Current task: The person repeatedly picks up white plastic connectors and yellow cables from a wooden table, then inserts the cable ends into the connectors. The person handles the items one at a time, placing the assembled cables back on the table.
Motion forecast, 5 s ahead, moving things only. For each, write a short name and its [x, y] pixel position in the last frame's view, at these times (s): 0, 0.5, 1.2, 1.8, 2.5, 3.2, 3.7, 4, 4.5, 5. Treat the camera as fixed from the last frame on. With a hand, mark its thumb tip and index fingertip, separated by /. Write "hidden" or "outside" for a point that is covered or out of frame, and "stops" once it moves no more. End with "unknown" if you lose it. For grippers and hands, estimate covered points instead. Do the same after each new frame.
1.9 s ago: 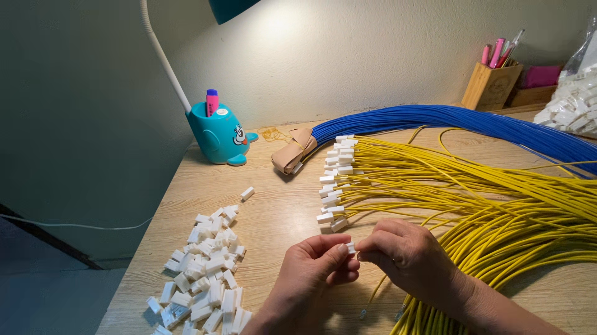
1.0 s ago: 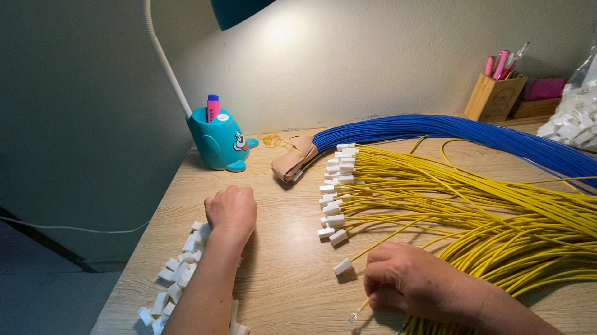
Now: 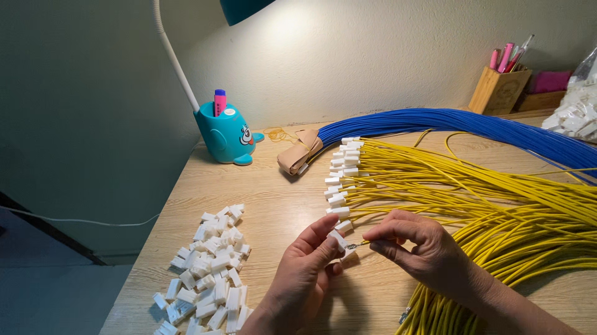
white plastic connector: [349, 257] [349, 257] [349, 257] [349, 257] [349, 257] [349, 257] [349, 257] [349, 257] [339, 233] [344, 242]
yellow cable: [365, 243] [365, 243] [365, 243] [365, 243] [365, 243] [365, 243] [365, 243] [365, 243] [361, 222] [364, 228]
white plastic connector: [338, 240] [338, 235] [335, 230] [340, 235] [348, 239] [350, 244] [350, 244] [331, 238] stops
yellow cable: [366, 243] [367, 236] [368, 235] [368, 233] [367, 239] [366, 245] [365, 244] [359, 235] [358, 230] [357, 226]
left hand: [337, 238]/[337, 218] [327, 230]/[334, 228] [330, 230]/[332, 223] [340, 241]/[338, 231] [348, 248]/[341, 230] [357, 253]/[346, 233] [361, 251]/[352, 237] [272, 231]/[273, 213] [255, 242]/[235, 233] [246, 239]/[237, 241]
right hand: [372, 246]/[363, 239] [374, 241]/[367, 235] [375, 240]/[369, 234] [377, 237]/[370, 231] [372, 240]/[370, 233] [369, 247]/[372, 245] [364, 246]/[364, 245] [362, 242]/[359, 228] [381, 254]/[375, 241] [404, 297]/[411, 294]

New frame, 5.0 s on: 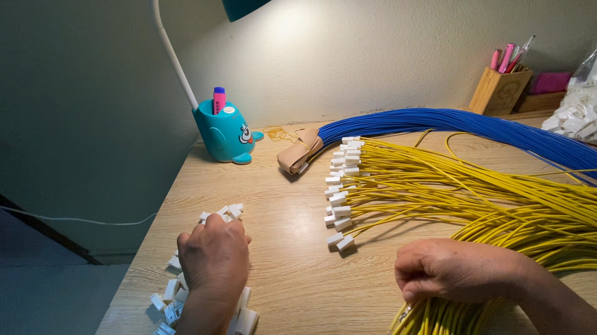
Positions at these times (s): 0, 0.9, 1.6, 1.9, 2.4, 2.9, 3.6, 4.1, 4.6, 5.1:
white plastic connector: hidden [343, 240] [352, 237] [335, 242] [337, 238] [342, 236] [353, 246] [354, 245] [355, 236] [349, 235]
yellow cable: [410, 303] [382, 225] [364, 243] [371, 233] [368, 239] [372, 233] [365, 247] [366, 245] [374, 228] [373, 225]
left hand: [245, 239]/[236, 241] [351, 252]/[347, 226] [353, 248]/[348, 226] [349, 247]/[347, 225] [343, 243]/[334, 216] [340, 237]/[343, 227] [352, 248]/[355, 239] [351, 244]/[354, 240] [282, 218]/[277, 193] [235, 217]/[230, 216]
right hand: [407, 298]/[414, 295] [390, 230]/[376, 222] [364, 248]/[357, 242] [373, 240]/[369, 236] [370, 243]/[368, 237] [373, 238]/[372, 232] [365, 247]/[364, 243] [368, 247]/[368, 247] [380, 240]/[371, 221] [403, 311]/[403, 306]

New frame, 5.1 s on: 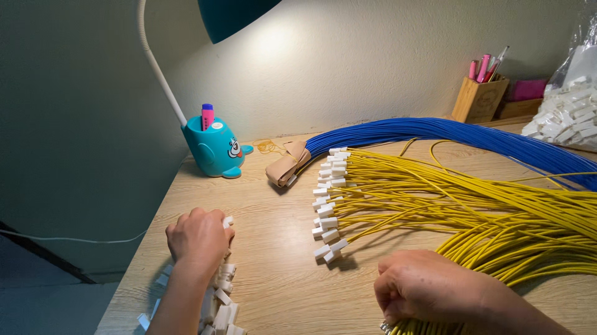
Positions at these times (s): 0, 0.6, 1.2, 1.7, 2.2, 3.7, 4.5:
white plastic connector: hidden [336, 255] [331, 257] [337, 261] [344, 264] [351, 260] [350, 281]
yellow cable: [393, 318] [371, 249] [369, 253] [365, 251] [362, 259] [360, 262] [372, 268]
left hand: [225, 231]/[221, 230] [350, 274]/[337, 245] [333, 262]/[335, 245] [336, 262]/[343, 250] [338, 265]/[343, 258] [346, 258]/[350, 254] [243, 269]/[230, 265]
right hand: [392, 320]/[392, 315] [371, 253]/[369, 256] [369, 258]/[362, 254] [365, 253]/[365, 253] [362, 258]/[362, 261] [359, 262]/[365, 262] [402, 325]/[403, 318]

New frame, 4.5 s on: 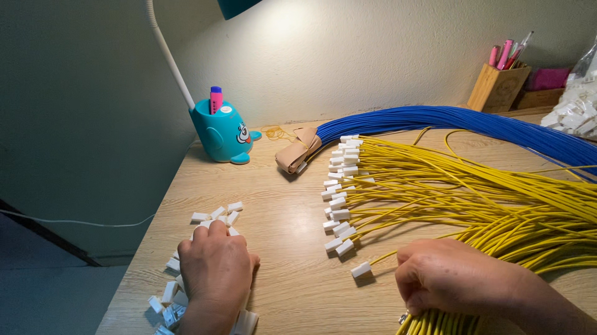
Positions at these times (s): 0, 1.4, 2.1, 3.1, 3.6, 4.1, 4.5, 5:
white plastic connector: hidden [341, 247] [357, 261] [342, 246] [340, 250] [345, 252] stops
yellow cable: [410, 313] [371, 241] [375, 251] [369, 249] [368, 251] stops
left hand: [252, 256]/[238, 252] [329, 242]/[339, 233] [348, 255]/[348, 253] [341, 252]/[342, 237] [346, 258]/[340, 232] [354, 261]/[348, 237] [355, 262]/[349, 236] [356, 260]/[346, 232]
right hand: [414, 315]/[415, 308] [380, 245]/[367, 240] [371, 254]/[359, 252] [373, 253]/[367, 249] [372, 254]/[372, 252] [367, 255]/[368, 257] stops

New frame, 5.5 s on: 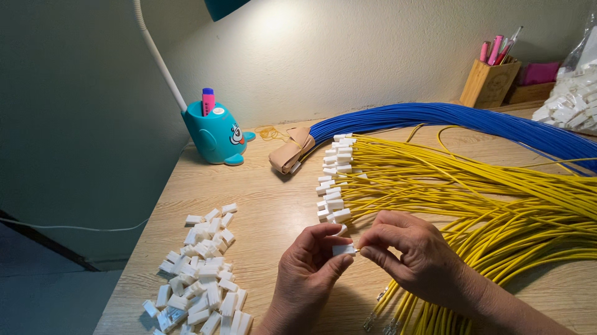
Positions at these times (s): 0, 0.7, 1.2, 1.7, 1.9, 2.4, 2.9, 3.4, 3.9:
white plastic connector: [343, 249] [339, 248] [353, 301] [334, 241] [334, 241] hidden hidden hidden hidden
yellow cable: [359, 250] [355, 245] [369, 285] [354, 229] [354, 229] hidden hidden hidden hidden
white plastic connector: hidden hidden hidden hidden hidden [332, 233] [329, 238] [336, 243] [337, 248]
yellow cable: hidden hidden [379, 295] [366, 236] [369, 228] [372, 218] [363, 231] [361, 238] [361, 242]
left hand: [352, 258]/[340, 230] [339, 258]/[332, 228] [254, 310]/[234, 293] outside/[240, 309] [244, 320]/[237, 315] [328, 226]/[336, 219] [325, 234]/[330, 219] [339, 245]/[338, 238] [335, 246]/[342, 238]
right hand: [359, 250]/[363, 251] [351, 250]/[353, 241] [382, 297]/[381, 293] [369, 241]/[371, 243] [372, 232]/[370, 233] [373, 222]/[370, 223] [369, 235]/[359, 229] [366, 241]/[360, 236] [366, 241]/[361, 239]

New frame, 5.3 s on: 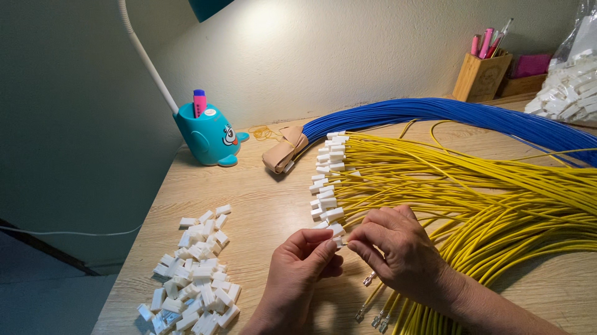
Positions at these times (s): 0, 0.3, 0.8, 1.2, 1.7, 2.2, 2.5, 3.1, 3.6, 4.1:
yellow cable: [381, 266] [381, 266] [381, 266] [381, 266] [381, 266] [381, 266] [381, 266] [381, 266] [369, 232] [370, 222]
left hand: [335, 243]/[333, 236] [336, 241]/[334, 236] [336, 244]/[334, 237] [338, 245]/[336, 240] [335, 245]/[334, 237] [342, 249]/[338, 243] [344, 249]/[340, 244] [323, 238]/[321, 224] [240, 334]/[233, 292] [242, 310]/[236, 292]
right hand: [349, 244]/[354, 244] [349, 242]/[353, 243] [350, 241]/[356, 244] [350, 244]/[358, 246] [351, 244]/[360, 245] [350, 246]/[358, 248] [348, 250]/[357, 252] [371, 256]/[373, 254] [372, 238]/[378, 240] [373, 224]/[372, 227]

